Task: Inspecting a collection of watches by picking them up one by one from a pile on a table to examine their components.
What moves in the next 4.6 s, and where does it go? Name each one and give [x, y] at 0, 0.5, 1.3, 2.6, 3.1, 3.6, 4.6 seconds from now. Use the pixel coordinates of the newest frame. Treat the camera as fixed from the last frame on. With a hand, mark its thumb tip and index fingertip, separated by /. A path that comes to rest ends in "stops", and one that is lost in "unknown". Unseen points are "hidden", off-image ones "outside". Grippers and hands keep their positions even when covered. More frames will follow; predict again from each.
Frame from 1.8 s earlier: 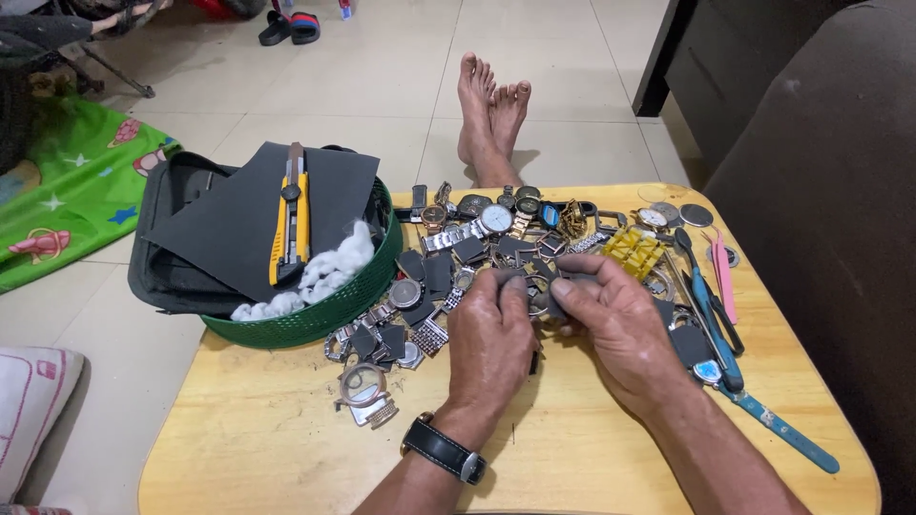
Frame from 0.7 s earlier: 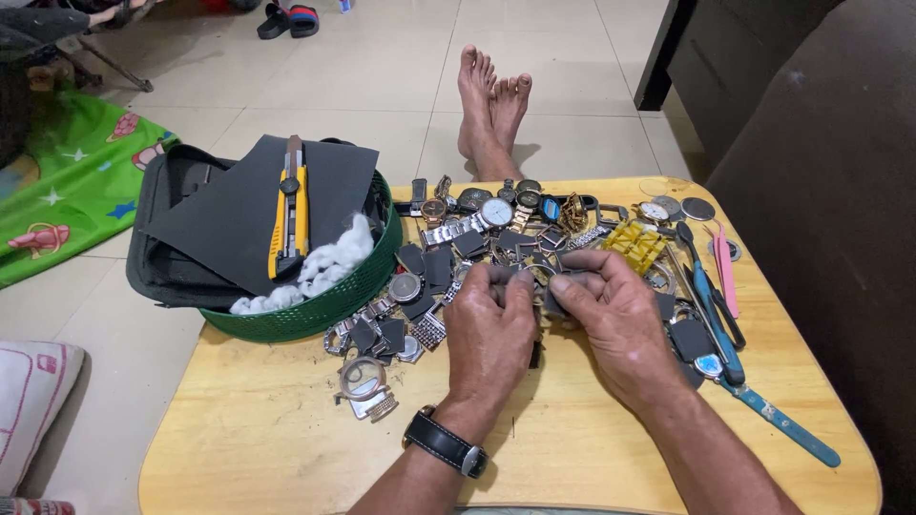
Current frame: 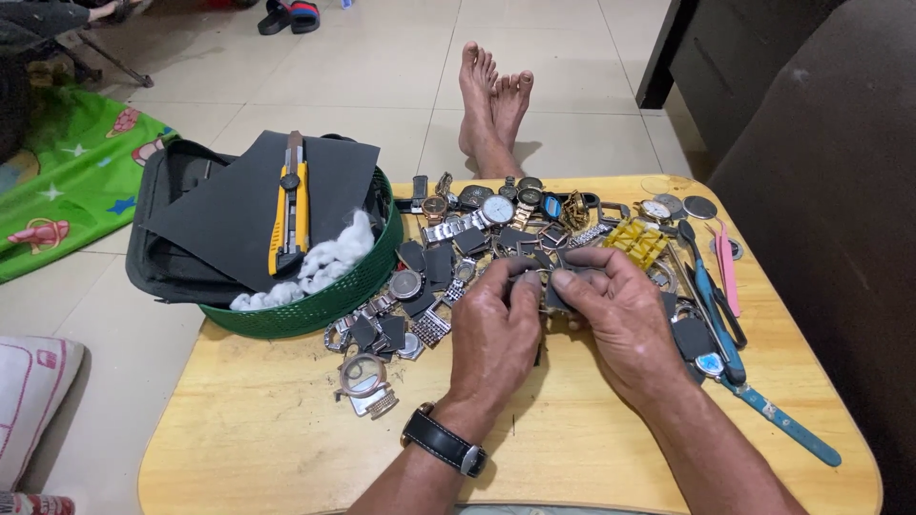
round metal watch case: [541, 289] [543, 291] [552, 293] [564, 299] [569, 295] [574, 300] [561, 304]
small dark sandpaper piece: [558, 292] [559, 286] [568, 276] [571, 265] [572, 277] [573, 266] [561, 274]
left hand: [521, 279]/[533, 262] [522, 281]/[533, 268] [535, 285]/[546, 272] [534, 290]/[550, 285] [548, 287]/[563, 282] [559, 287]/[569, 286] [535, 286]/[549, 290]
right hand: [559, 272]/[570, 257] [563, 270]/[570, 256] [571, 263]/[573, 252] [581, 258]/[585, 251] [574, 266]/[571, 256] [583, 265]/[580, 255] [567, 271]/[574, 258]

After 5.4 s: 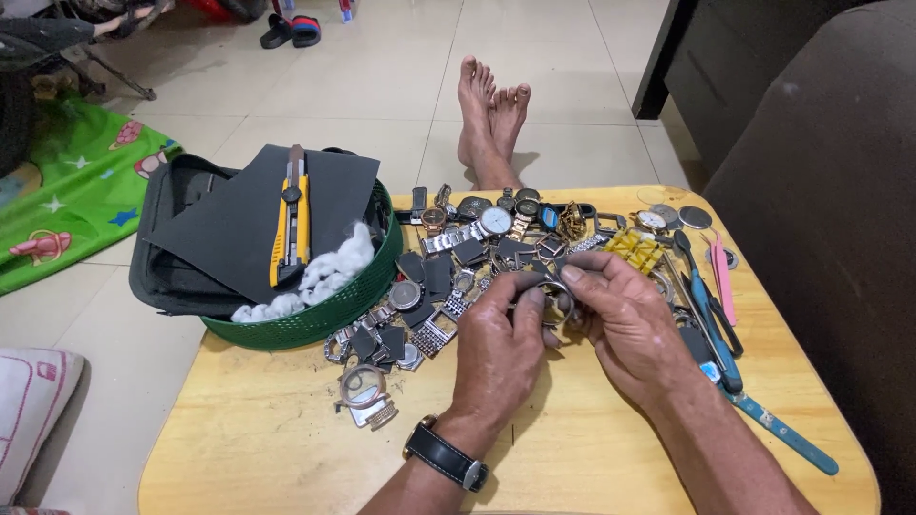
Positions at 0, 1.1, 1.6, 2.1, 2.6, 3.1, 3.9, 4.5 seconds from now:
left hand: [530, 295]/[543, 277] [542, 294]/[530, 264] [528, 289]/[530, 277] [519, 285]/[526, 276] [514, 287]/[523, 286] [517, 283]/[525, 283] [537, 287]/[540, 275] [525, 285]/[531, 280]

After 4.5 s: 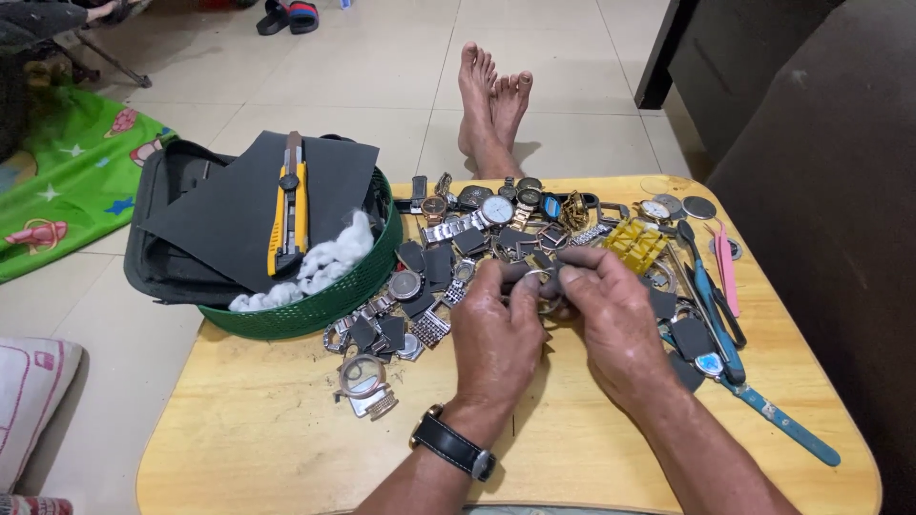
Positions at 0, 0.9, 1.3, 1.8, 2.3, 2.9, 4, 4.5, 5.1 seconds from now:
small dark sandpaper piece: [558, 278] [568, 263] [564, 279] [570, 277] [569, 262] [570, 261] [568, 267] [564, 274] [556, 278]
left hand: [525, 278]/[531, 273] [541, 280]/[546, 276] [527, 273]/[531, 268] [530, 278]/[535, 273] [545, 282]/[549, 279] [538, 281]/[544, 275] [533, 282]/[540, 277] [536, 286]/[535, 285] [533, 283]/[532, 284]
right hand: [566, 270]/[561, 253] [576, 265]/[578, 251] [568, 268]/[564, 258] [579, 261]/[582, 253] [578, 257]/[577, 253] [576, 261]/[581, 253] [575, 264]/[569, 253] [566, 277]/[557, 259] [558, 282]/[551, 263]

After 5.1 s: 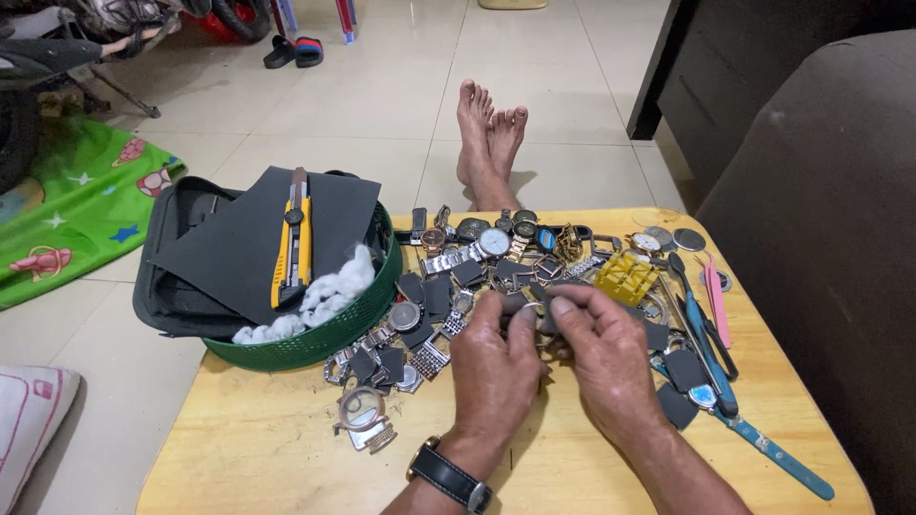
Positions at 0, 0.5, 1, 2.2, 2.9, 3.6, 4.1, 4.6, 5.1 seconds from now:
round metal watch case: [538, 319] [553, 322] [545, 321] [551, 321] [542, 323] [549, 319] [553, 319] [551, 314] [559, 321]
small dark sandpaper piece: [552, 310] [567, 295] [565, 300] [566, 294] [563, 314] [571, 312] [570, 299] stops
left hand: [531, 316]/[530, 317] [543, 317]/[545, 318] [536, 316]/[537, 317] [537, 313]/[540, 309] [520, 314]/[535, 315] [531, 309]/[539, 307] [537, 311]/[543, 305] [532, 316]/[534, 311] [545, 323]/[556, 320]
right hand: [555, 315]/[548, 295] [573, 302]/[568, 285] [567, 310]/[565, 291] [576, 291]/[578, 289] [563, 298]/[568, 287] [574, 295]/[579, 283] [580, 292]/[583, 289] [580, 290]/[584, 277] [565, 299]/[568, 282]

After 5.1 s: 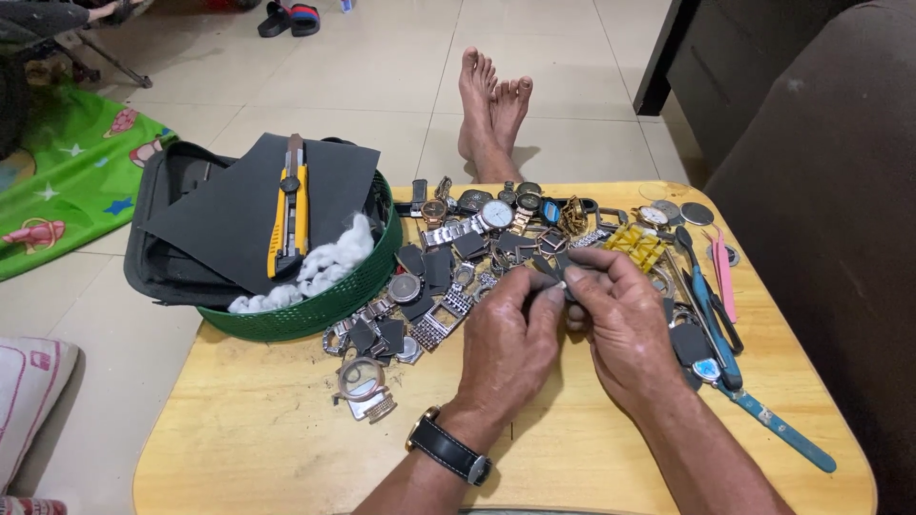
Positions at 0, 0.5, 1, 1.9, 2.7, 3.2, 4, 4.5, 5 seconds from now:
round metal watch case: [563, 292] [560, 290] [557, 290] [548, 285] [569, 296] [555, 292] [559, 297] [549, 293] [537, 289]
left hand: [548, 293]/[560, 291] [545, 291]/[557, 286] [538, 287]/[554, 285] [523, 280]/[541, 282] [564, 301]/[571, 314] [533, 283]/[555, 293] [536, 284]/[559, 303] [529, 273]/[549, 289] [517, 276]/[535, 280]

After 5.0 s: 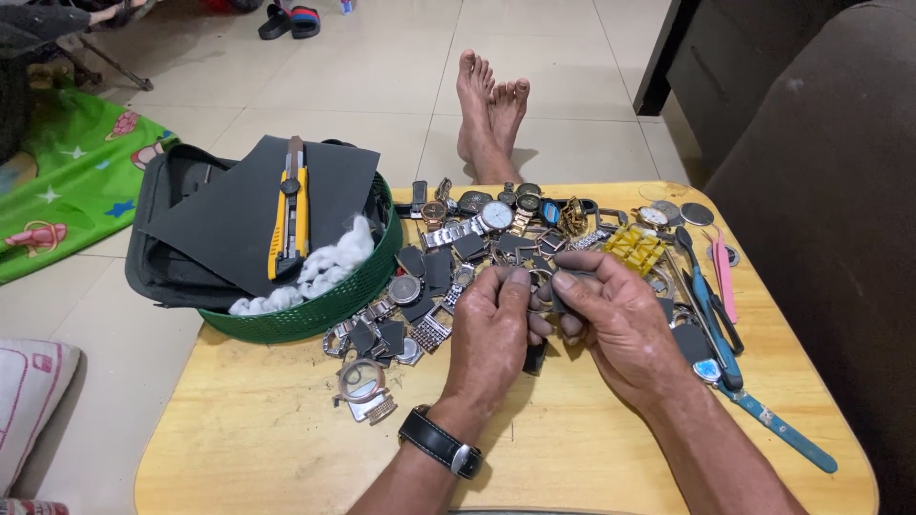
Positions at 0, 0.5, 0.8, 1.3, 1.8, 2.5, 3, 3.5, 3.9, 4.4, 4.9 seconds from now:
round metal watch case: [537, 290] [557, 292] [559, 292] [552, 291] [551, 290] [566, 294] [562, 294] stops
small dark sandpaper piece: [563, 292] [571, 271] [570, 271] [567, 283] [563, 282] [570, 269] [573, 266] [570, 268] [564, 273] [571, 266] [573, 270]
left hand: [516, 277]/[534, 282] [531, 282]/[544, 278] [532, 283]/[546, 277] [528, 280]/[548, 287] [526, 277]/[549, 284] [539, 283]/[563, 291] [537, 279]/[553, 286] [537, 291]/[551, 283] [533, 281]/[548, 284] [539, 285]/[545, 289] [537, 281]/[541, 277]
right hand: [564, 275]/[567, 259] [582, 263]/[582, 251] [578, 263]/[581, 252] [572, 271]/[560, 258] [568, 272]/[569, 265] [581, 259]/[584, 259] [585, 256]/[587, 252] [573, 266]/[578, 260] [570, 266]/[573, 257] [585, 260]/[588, 253] [584, 262]/[585, 250]

